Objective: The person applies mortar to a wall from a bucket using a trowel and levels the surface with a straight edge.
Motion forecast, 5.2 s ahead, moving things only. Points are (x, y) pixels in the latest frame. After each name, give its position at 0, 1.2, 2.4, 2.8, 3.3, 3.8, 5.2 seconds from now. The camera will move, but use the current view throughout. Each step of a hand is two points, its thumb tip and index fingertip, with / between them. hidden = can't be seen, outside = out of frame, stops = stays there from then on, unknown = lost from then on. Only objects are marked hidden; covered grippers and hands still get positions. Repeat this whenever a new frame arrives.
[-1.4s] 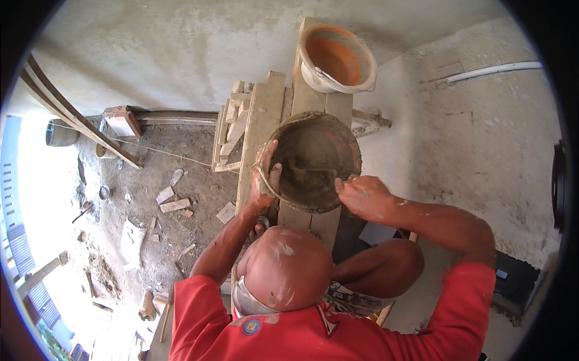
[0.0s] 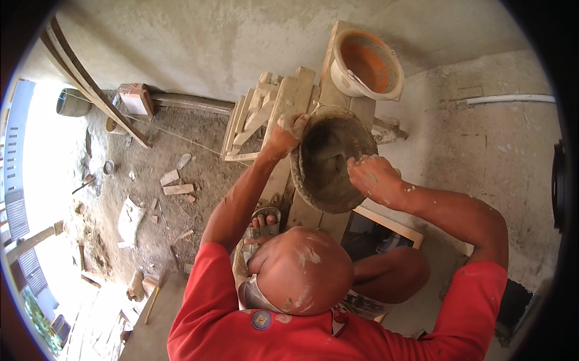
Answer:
mortar-coated bucket: (334, 161) (334, 159) (335, 160) (337, 160) (337, 159) (337, 160) (343, 172)
trowel with wooden handle: (346, 161) (376, 146) (349, 175) (356, 177) (382, 150) (334, 142) (367, 193)
left hand: (305, 116)/(306, 125) (300, 154)/(291, 129) (298, 156)/(297, 129) (302, 153)/(297, 128) (303, 152)/(300, 127) (309, 146)/(304, 125) (322, 178)/(319, 146)
right hand: (366, 180)/(362, 168) (383, 169)/(385, 169) (354, 197)/(353, 189) (372, 193)/(367, 187) (401, 171)/(395, 163) (355, 159)/(356, 157) (376, 209)/(380, 206)

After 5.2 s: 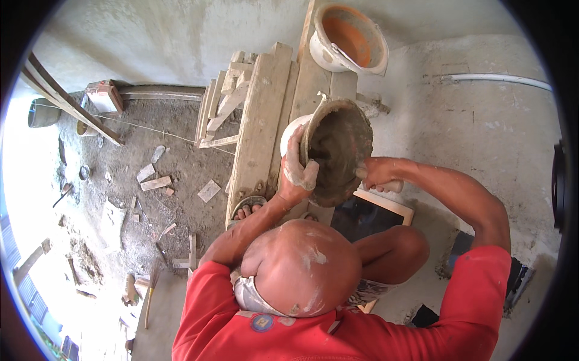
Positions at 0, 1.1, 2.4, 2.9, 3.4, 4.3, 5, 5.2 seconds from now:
mortar-coated bucket: (332, 153) (321, 144) stops
trowel with wooden handle: (356, 172) (335, 182) (334, 160) (360, 132) (336, 158) (329, 172) (333, 145) (339, 162)
left hand: (310, 161)/(304, 126) (284, 151)/(281, 126) (282, 146)/(274, 120) stops
right hand: (367, 189)/(370, 185) (339, 197)/(332, 191) (346, 175)/(342, 166) (373, 155)/(370, 148) (346, 177)/(344, 169) (332, 186)/(326, 181) (347, 175)/(340, 157) (359, 187)/(349, 169)

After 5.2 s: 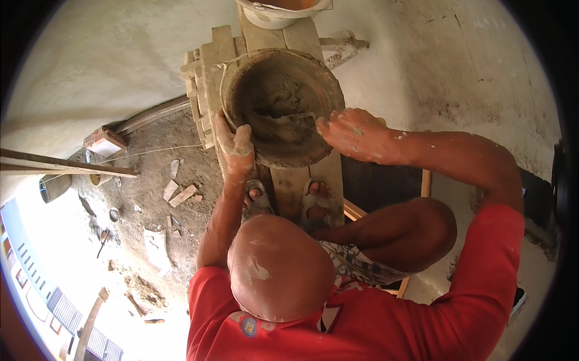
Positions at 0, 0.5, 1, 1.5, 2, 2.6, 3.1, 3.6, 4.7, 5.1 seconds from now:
trowel with wooden handle: (314, 118) (297, 76) (321, 88) (339, 106) (341, 123) (337, 125) (337, 130) (329, 60) (303, 144) (316, 131)
left hand: (243, 126)/(232, 103) (245, 125)/(233, 101) (253, 127)/(240, 101) (260, 132)/(245, 105) (259, 132)/(242, 104) (255, 132)/(241, 105) (256, 132)/(243, 105) (255, 130)/(241, 103) stops
right hand: (347, 138)/(329, 122) (311, 91)/(314, 89) (350, 97)/(346, 94) (360, 123)/(349, 112) (354, 142)/(351, 136) (352, 145)/(349, 139) (347, 149)/(341, 140) (358, 74)/(342, 63) (313, 163)/(309, 158) (328, 142)/(326, 141)

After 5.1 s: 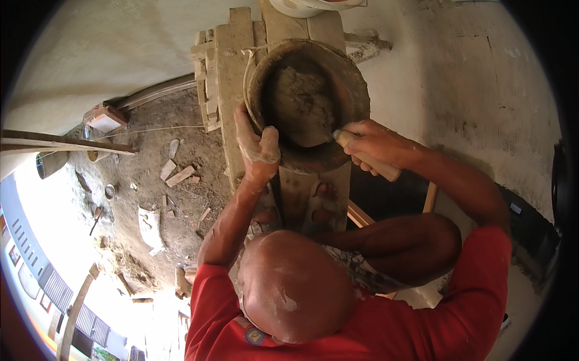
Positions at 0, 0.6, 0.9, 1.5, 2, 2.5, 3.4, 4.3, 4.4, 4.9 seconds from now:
trowel with wooden handle: (337, 135) (338, 100) (335, 127) (347, 92) (310, 85) (354, 123) (318, 94) (354, 45) (338, 43) (308, 77)
left hand: (269, 128)/(255, 95) (268, 127)/(255, 94) (269, 125)/(257, 93) (259, 121)/(235, 100) (258, 120)/(233, 97) (266, 120)/(243, 94) (262, 122)/(250, 93) (264, 119)/(248, 90) (269, 119)/(253, 88) (283, 116)/(268, 80)
right hand: (348, 150)/(344, 147) (363, 122)/(352, 105) (364, 143)/(349, 124) (366, 112)/(368, 110) (328, 101)/(330, 99) (379, 151)/(383, 142) (337, 107)/(337, 101) (381, 68)/(379, 60) (362, 61)/(361, 54) (338, 93)/(337, 88)

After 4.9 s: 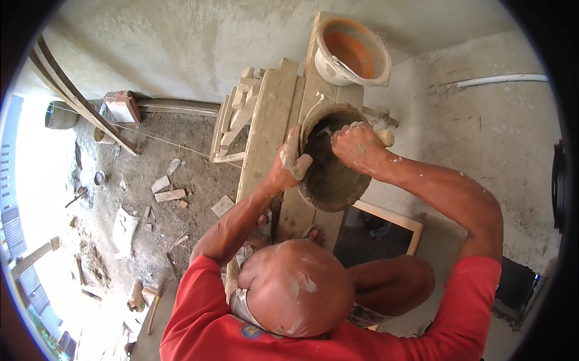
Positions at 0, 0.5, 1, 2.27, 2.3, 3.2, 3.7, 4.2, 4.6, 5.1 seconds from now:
mortar-coated bucket: (334, 156) (336, 154) (351, 164) (330, 155) (330, 156) (339, 157) (348, 167) (333, 159) (326, 154) (326, 153)
trowel with wooden handle: (330, 133) (357, 160) (355, 150) (355, 175) (360, 173) (367, 142) (358, 154) (337, 191) (335, 179) (339, 166)
left hand: (305, 157)/(301, 125) (306, 147)/(299, 118) (328, 170)/(329, 135) (293, 159)/(292, 131) (294, 159)/(292, 131) (304, 161)/(300, 130) (320, 175)/(322, 138) (294, 165)/(294, 138) (287, 158)/(284, 133) (290, 157)/(288, 132)
right hand: (350, 151)/(349, 147) (371, 176)/(369, 169) (360, 166)/(361, 163) (355, 186)/(356, 184) (361, 184)/(362, 182) (381, 172)/(384, 171) (371, 180)/(370, 176) (337, 205)/(337, 204) (333, 189)/(331, 190) (348, 182)/(346, 178)

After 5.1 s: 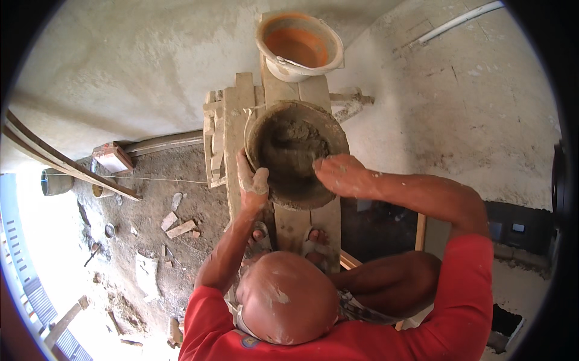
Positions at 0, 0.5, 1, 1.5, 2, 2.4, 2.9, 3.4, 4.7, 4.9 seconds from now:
mortar-coated bucket: (298, 154) (302, 155) (316, 160) (326, 158) (320, 157) (308, 159) (299, 157) (296, 155) (301, 153) (301, 153)
trowel with wooden handle: (315, 163) (360, 143) (319, 143) (332, 166) (331, 132) (337, 165) (314, 184) (309, 180) (326, 179) (326, 179)
left hand: (263, 170)/(255, 146) (269, 170)/(256, 144) (289, 174)/(283, 138) (300, 158)/(300, 127) (291, 165)/(288, 137) (276, 171)/(272, 144) (265, 169)/(257, 143) (261, 167)/(254, 141) (253, 159)/(232, 141) (262, 162)/(236, 142)
right hand: (328, 177)/(325, 173) (381, 164)/(377, 157) (342, 156)/(342, 155) (351, 179)/(346, 170) (343, 158)/(346, 157) (352, 180)/(353, 177) (316, 200)/(319, 199) (308, 193)/(310, 193) (330, 137)/(321, 124) (342, 63)/(345, 72)

